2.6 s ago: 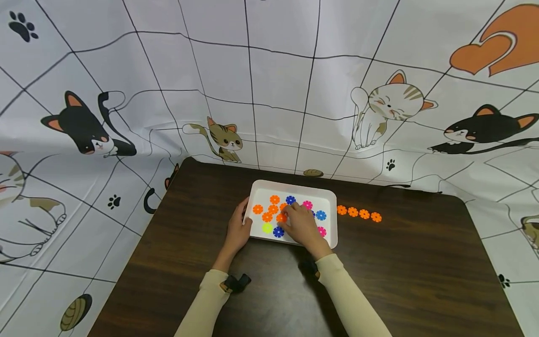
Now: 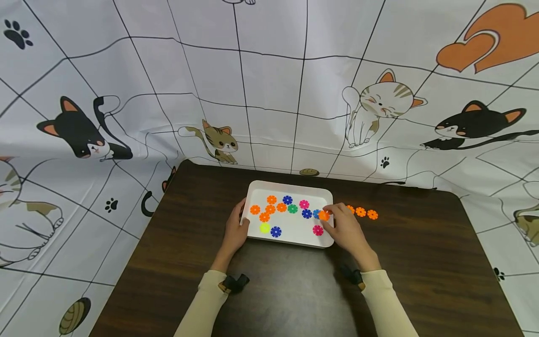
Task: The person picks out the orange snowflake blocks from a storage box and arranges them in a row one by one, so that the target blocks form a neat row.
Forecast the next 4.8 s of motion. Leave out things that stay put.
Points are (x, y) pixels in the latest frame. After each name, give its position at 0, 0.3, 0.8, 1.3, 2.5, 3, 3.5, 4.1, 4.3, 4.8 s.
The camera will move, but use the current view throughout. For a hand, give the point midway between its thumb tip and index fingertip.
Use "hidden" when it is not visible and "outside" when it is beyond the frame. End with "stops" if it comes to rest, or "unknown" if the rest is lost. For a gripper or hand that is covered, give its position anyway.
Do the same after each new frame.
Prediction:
orange snowflake block: (324, 215) (332, 215) (346, 218) (362, 219) (381, 216) stops
right hand: (319, 217) (327, 216) (340, 217) (356, 219) (376, 216) (379, 215) (376, 216) (350, 211) (340, 210) (316, 210)

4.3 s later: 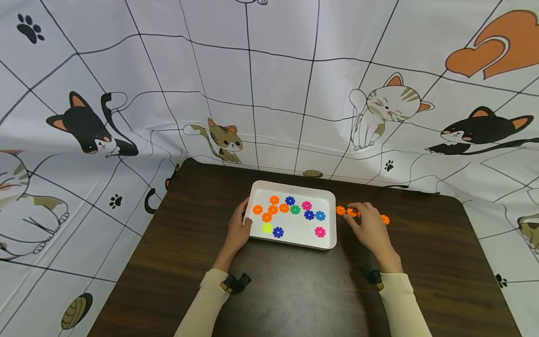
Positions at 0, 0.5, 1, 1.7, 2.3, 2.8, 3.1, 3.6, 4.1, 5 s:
orange snowflake block: (284, 208) (284, 208) (284, 208) (284, 208) (284, 208) (284, 207) (284, 208) (283, 209) (286, 210) (305, 211)
right hand: (343, 212) (319, 211) (303, 213) (288, 214) (281, 210) (279, 209) (279, 209) (281, 210) (284, 210) (301, 212)

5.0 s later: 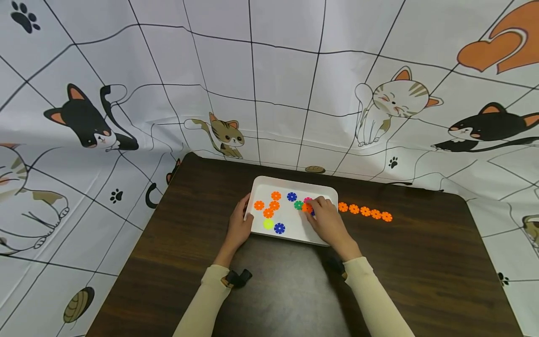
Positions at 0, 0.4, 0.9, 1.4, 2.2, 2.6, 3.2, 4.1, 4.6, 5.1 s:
orange snowflake block: (307, 208) (319, 207) (335, 208) (349, 210) (370, 215) (380, 216) (392, 217) (399, 219) stops
right hand: (303, 209) (315, 209) (330, 208) (343, 209) (365, 214) (374, 215) (386, 215) (394, 217) (394, 216) (380, 210)

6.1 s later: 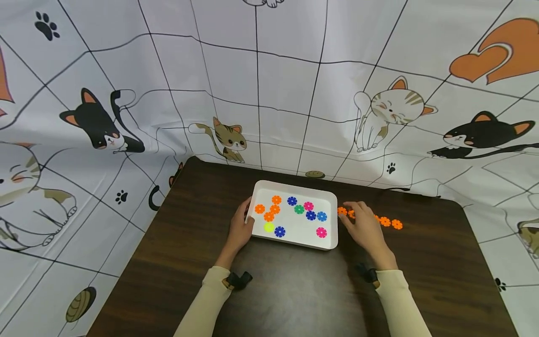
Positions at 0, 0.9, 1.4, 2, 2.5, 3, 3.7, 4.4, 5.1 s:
orange snowflake block: (269, 216) (269, 216) (269, 216) (269, 216) (268, 216) (268, 215) (274, 215) (301, 215) (320, 216)
right hand: (339, 210) (297, 210) (280, 215) (267, 216) (264, 217) (266, 216) (272, 215) (297, 215) (314, 217)

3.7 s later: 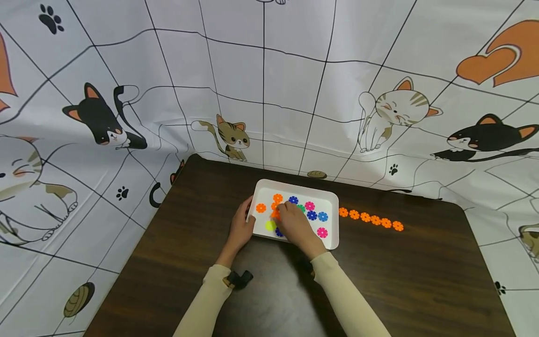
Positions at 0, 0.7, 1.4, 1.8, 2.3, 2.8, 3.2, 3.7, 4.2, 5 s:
orange snowflake block: (275, 214) (302, 215) (321, 216) (331, 215) (347, 218) (360, 221) (375, 223) (386, 225) (401, 226) (409, 229)
right hand: (274, 214) (298, 215) (315, 217) (326, 216) (342, 218) (356, 221) (370, 222) (382, 224) (395, 225) (406, 227)

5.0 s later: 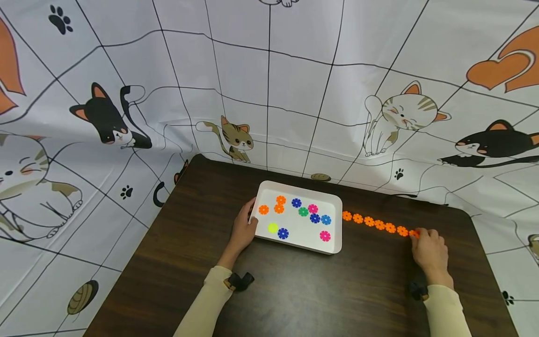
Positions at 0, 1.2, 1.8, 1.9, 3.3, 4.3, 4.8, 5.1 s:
right hand: (411, 233) (388, 231) (361, 224) (358, 223) (304, 214) (280, 211) (276, 210) (275, 210)

